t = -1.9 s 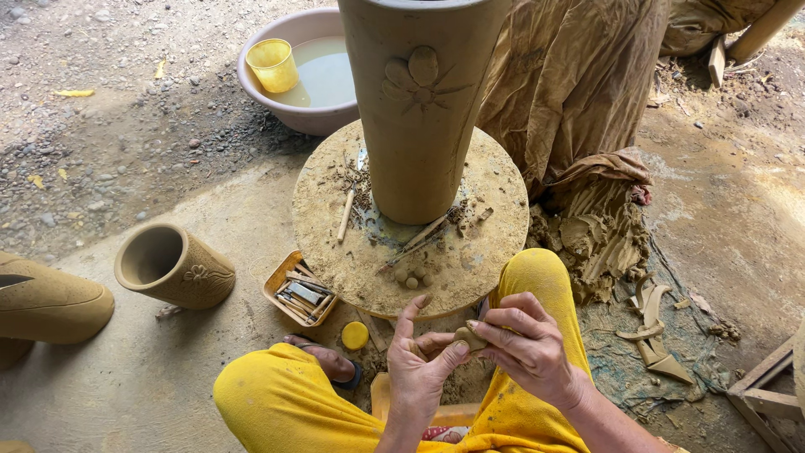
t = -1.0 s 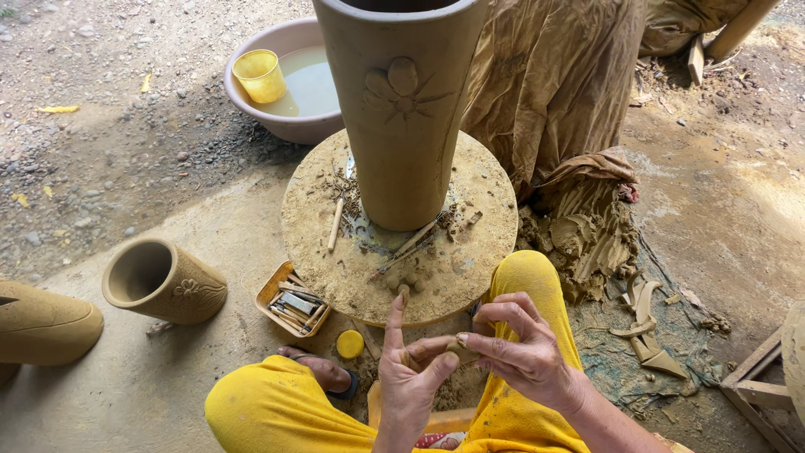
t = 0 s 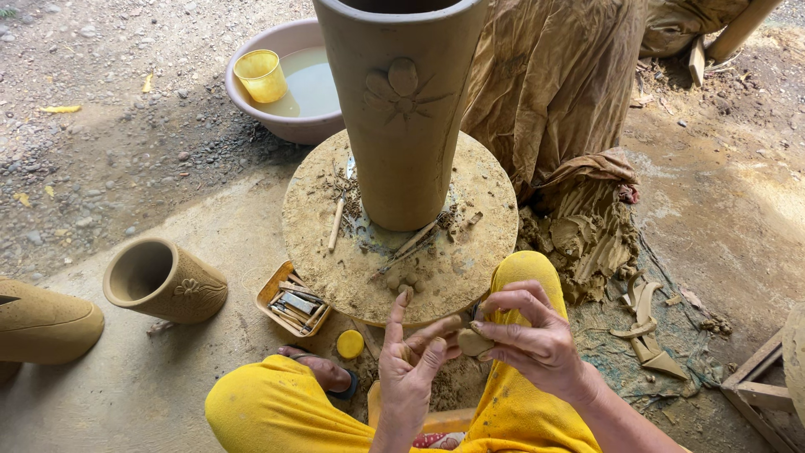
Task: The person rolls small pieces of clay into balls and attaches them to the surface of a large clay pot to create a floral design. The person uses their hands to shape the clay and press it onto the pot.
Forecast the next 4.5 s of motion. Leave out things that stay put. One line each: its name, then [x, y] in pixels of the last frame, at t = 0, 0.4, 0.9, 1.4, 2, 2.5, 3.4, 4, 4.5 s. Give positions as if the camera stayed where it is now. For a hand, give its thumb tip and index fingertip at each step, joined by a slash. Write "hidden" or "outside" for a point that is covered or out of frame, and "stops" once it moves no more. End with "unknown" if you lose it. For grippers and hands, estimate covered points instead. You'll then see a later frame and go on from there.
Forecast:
small clay petal piece: [473, 341] [476, 339] [471, 332] [399, 199] [388, 128] [391, 124] stops
small clay petal piece: [420, 286] [420, 286] [420, 286] [420, 286] [420, 286] [420, 286] [420, 286] [418, 287] [422, 338]
left hand: [447, 347]/[403, 294] [474, 364]/[424, 307] [470, 354]/[435, 302] [408, 210]/[398, 200] [390, 140]/[371, 130] [394, 133]/[375, 121] [392, 126]/[339, 123] [376, 135]/[311, 129] [419, 334]/[418, 322]
right hand: [483, 358]/[477, 327] [486, 361]/[480, 326] [479, 348]/[472, 314] [489, 288]/[514, 234] [489, 300]/[497, 261] [489, 300]/[494, 263] [490, 300]/[494, 265] [415, 298]/[424, 274] [441, 338]/[430, 321]

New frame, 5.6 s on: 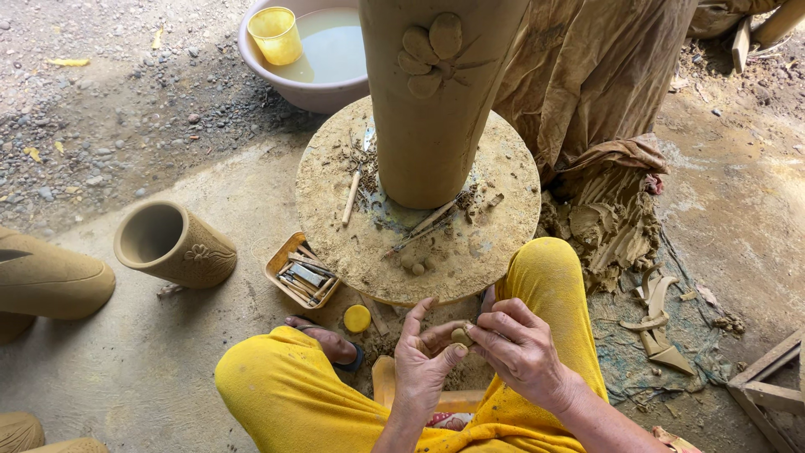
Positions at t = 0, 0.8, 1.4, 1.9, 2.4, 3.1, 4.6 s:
small clay petal piece: [460, 337] [468, 336] [463, 338] [467, 338] [465, 341] [473, 339] [478, 71]
left hand: [463, 348]/[433, 302] [460, 336]/[425, 289] [471, 344]/[430, 286] [465, 347]/[423, 290] [472, 346]/[427, 287] [463, 348]/[418, 290] [450, 333]/[434, 302]
right hand: [473, 351]/[468, 327] [473, 359]/[467, 314] [472, 355]/[467, 324] [478, 360]/[472, 325] [477, 362]/[467, 329] [485, 358]/[476, 326] [477, 72]/[496, 60]

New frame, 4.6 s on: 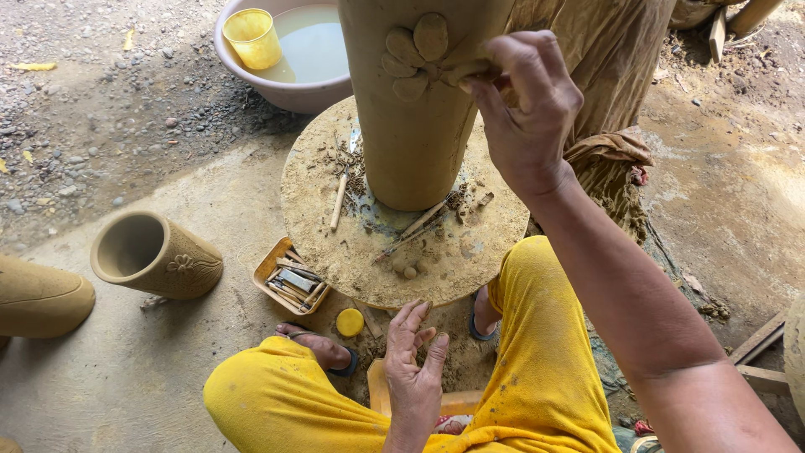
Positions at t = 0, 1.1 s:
small clay petal piece: [463, 69] [457, 49]
right hand: [462, 70]/[481, 57] [447, 57]/outside

